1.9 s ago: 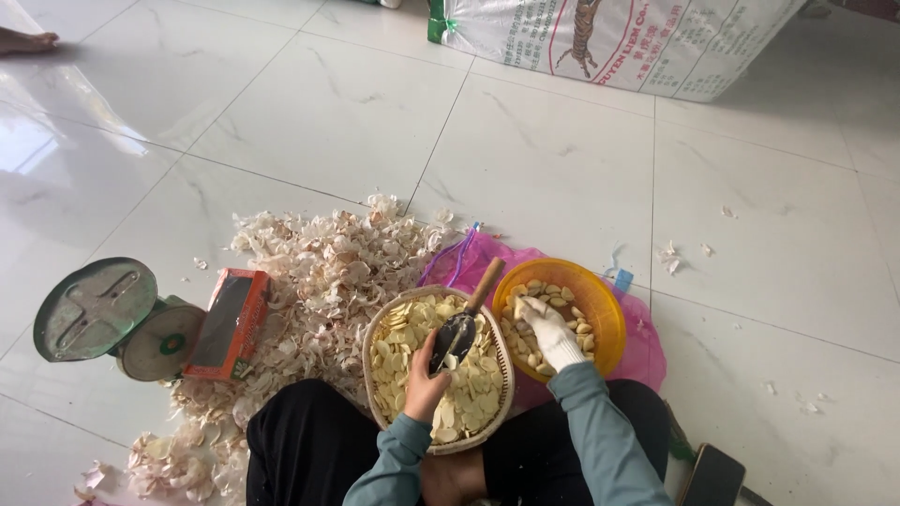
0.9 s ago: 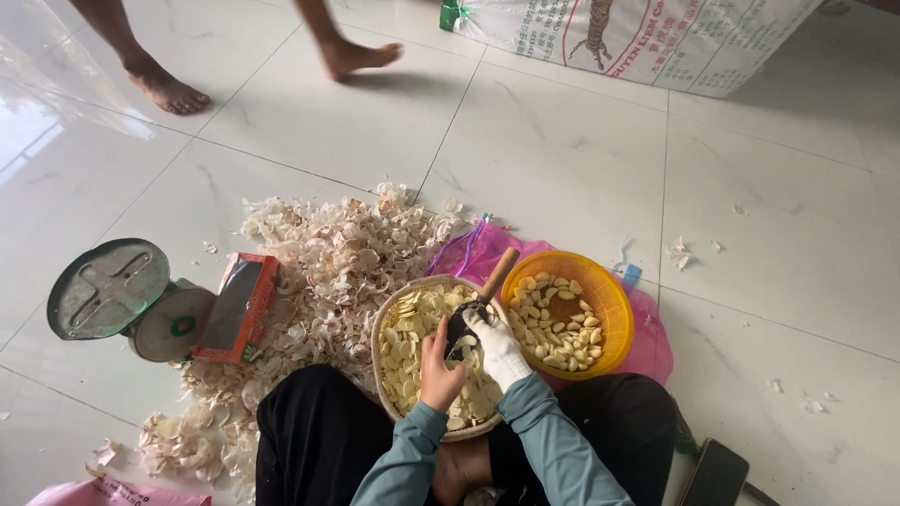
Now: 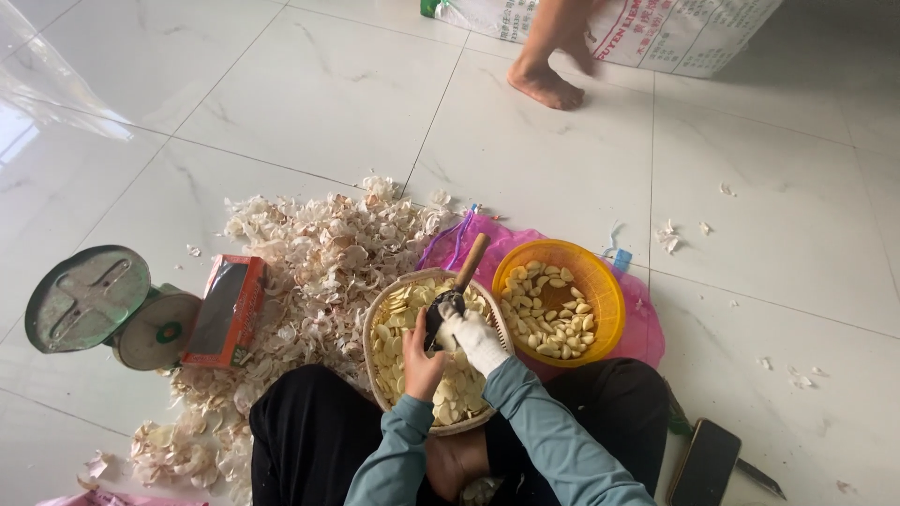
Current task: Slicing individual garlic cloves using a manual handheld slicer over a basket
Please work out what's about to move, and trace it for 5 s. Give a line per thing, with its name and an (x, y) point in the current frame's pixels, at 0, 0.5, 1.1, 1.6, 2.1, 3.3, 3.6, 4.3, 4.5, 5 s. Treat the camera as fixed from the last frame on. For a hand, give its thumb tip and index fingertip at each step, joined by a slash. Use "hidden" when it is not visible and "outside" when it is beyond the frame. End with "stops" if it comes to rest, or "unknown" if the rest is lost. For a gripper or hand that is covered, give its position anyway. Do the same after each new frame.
black handheld slicer with wooden handle: (450, 301) (451, 302) (450, 304) (422, 295) (444, 301) stops
left hand: (439, 360)/(422, 307) (439, 360)/(423, 308) (435, 360)/(419, 308) (416, 351)/(392, 303) (437, 362)/(422, 308) stops
right hand: (443, 305)/(444, 326) (459, 303)/(452, 316) (448, 326)/(441, 327) (512, 299)/(511, 296) (503, 285)/(506, 272) (453, 308)/(445, 305) (447, 304)/(446, 306) (439, 299)/(443, 310) (441, 298)/(446, 307) (451, 307)/(451, 321)

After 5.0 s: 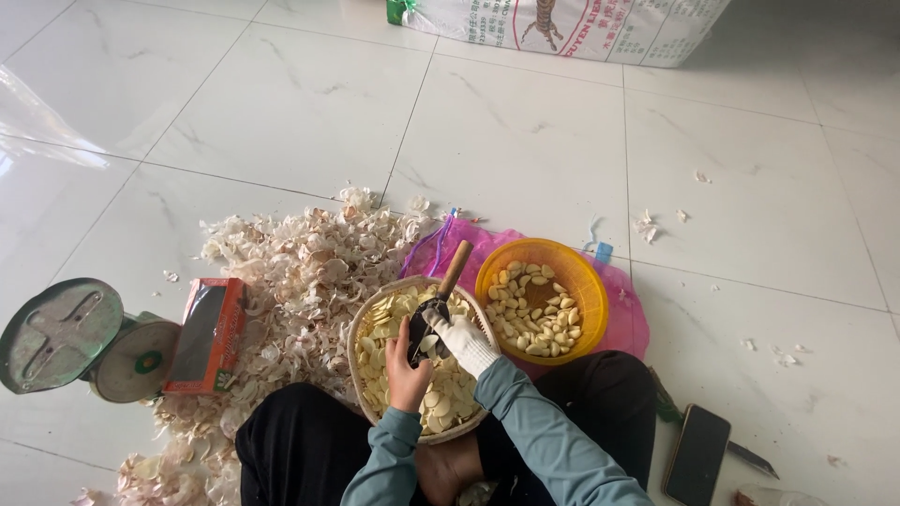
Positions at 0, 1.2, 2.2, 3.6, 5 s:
black handheld slicer with wooden handle: (436, 308) (417, 305) (452, 309) (425, 305) (456, 312)
left hand: (425, 367)/(406, 315) (418, 363)/(390, 317) (441, 371)/(421, 318) (420, 367)/(398, 316) (443, 376)/(428, 317)
right hand: (438, 314)/(439, 327) (505, 289)/(504, 290) (453, 317)/(448, 322) (431, 330)/(445, 347) (452, 317)/(454, 327)

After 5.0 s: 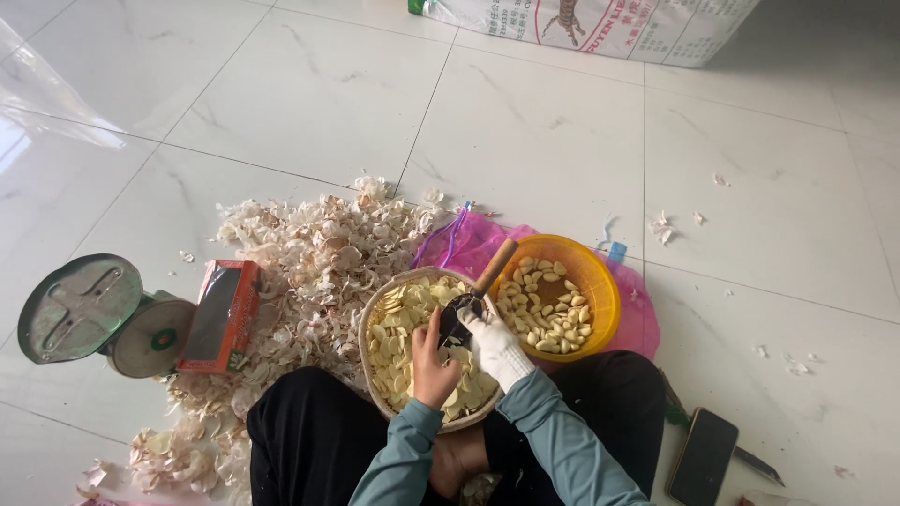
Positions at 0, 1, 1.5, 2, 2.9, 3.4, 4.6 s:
black handheld slicer with wooden handle: (467, 304) (460, 302) (458, 303) (446, 295) (424, 295) (426, 294) (462, 296)
peeled garlic clove: hidden hidden hidden hidden hidden (532, 293) (462, 309)
left hand: (451, 366)/(438, 307) (444, 360)/(433, 306) (440, 361)/(430, 306) (438, 356)/(417, 302) (430, 351)/(404, 304) (440, 349)/(405, 305) (445, 359)/(430, 304)
right hand: (462, 308)/(464, 318) (454, 308)/(457, 314) (455, 309)/(461, 323) (439, 335)/(459, 341) (532, 294)/(533, 289) (528, 300)/(523, 294) (446, 306)/(457, 322)

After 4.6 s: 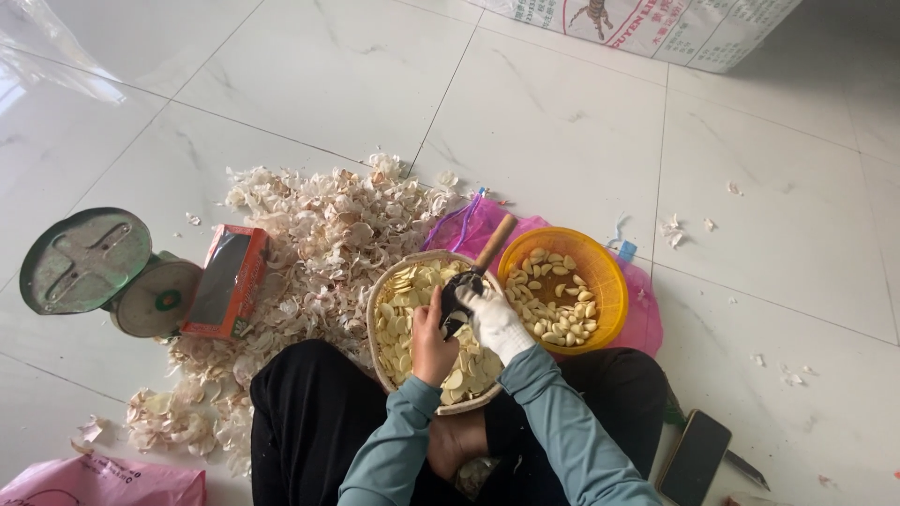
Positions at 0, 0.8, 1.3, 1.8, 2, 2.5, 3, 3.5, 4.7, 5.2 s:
black handheld slicer with wooden handle: (467, 280) (466, 284) (472, 286) (458, 282) (448, 276) (427, 275) (467, 289) (462, 279) (450, 276) (484, 292)
left hand: (445, 340)/(435, 284) (440, 343)/(433, 285) (442, 345)/(440, 287) (448, 346)/(428, 284) (446, 339)/(417, 279) (440, 332)/(405, 281) (454, 343)/(440, 289) (439, 338)/(429, 282) (432, 338)/(416, 278) (465, 349)/(453, 290)
right hand: (450, 289)/(459, 305) (455, 288)/(457, 303) (473, 283)/(474, 292) (460, 339)/(459, 331) (469, 323)/(474, 319) (554, 274)/(559, 279) (483, 316)/(470, 299) (454, 289)/(456, 306) (487, 297)/(493, 294) (501, 312)/(498, 301)

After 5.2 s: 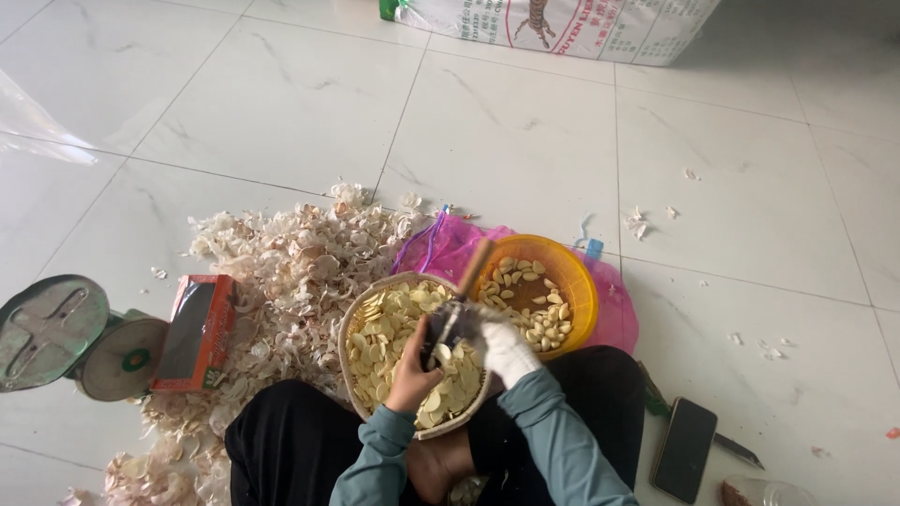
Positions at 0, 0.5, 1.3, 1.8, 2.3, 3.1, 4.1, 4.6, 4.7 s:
black handheld slicer with wooden handle: (451, 312) (449, 308) (433, 303) (423, 305) (437, 309) (431, 301) stops
left hand: (441, 373)/(420, 315) (431, 370)/(415, 311) (410, 369)/(397, 310) (411, 366)/(393, 310) (430, 372)/(412, 316) (413, 366)/(398, 309) (415, 370)/(404, 311) stops
right hand: (473, 329)/(469, 319) (432, 315)/(443, 333) (422, 318)/(434, 329) (484, 306)/(483, 305) (445, 307)/(438, 301) (426, 310)/(429, 329) (427, 313)/(431, 330) (429, 311)/(435, 332) (422, 318)/(432, 333)

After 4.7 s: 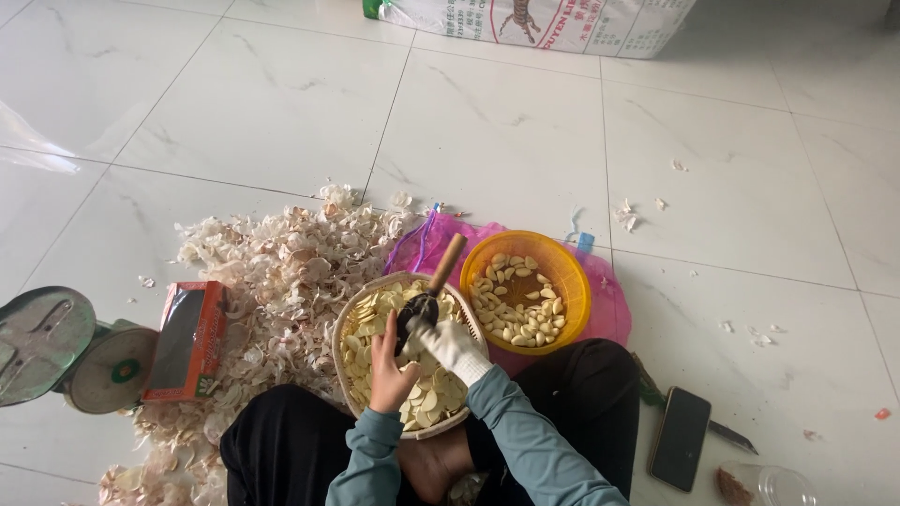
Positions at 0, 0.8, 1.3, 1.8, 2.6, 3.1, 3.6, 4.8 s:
black handheld slicer with wooden handle: (423, 302) (396, 302) (459, 320) (436, 305) (425, 299) (419, 302) (377, 296) (430, 308)
left hand: (413, 369)/(393, 310) (408, 355)/(367, 311) (453, 378)/(427, 319) (419, 372)/(403, 312) (405, 368)/(389, 310) (401, 369)/(384, 310) (374, 361)/(342, 311) (419, 376)/(400, 318)
right hand: (415, 318)/(426, 332) (500, 339)/(500, 337) (449, 317)/(443, 303) (430, 321)/(433, 329) (414, 305)/(420, 308) (417, 310)/(421, 316) (432, 313)/(431, 313) (434, 317)/(432, 308)

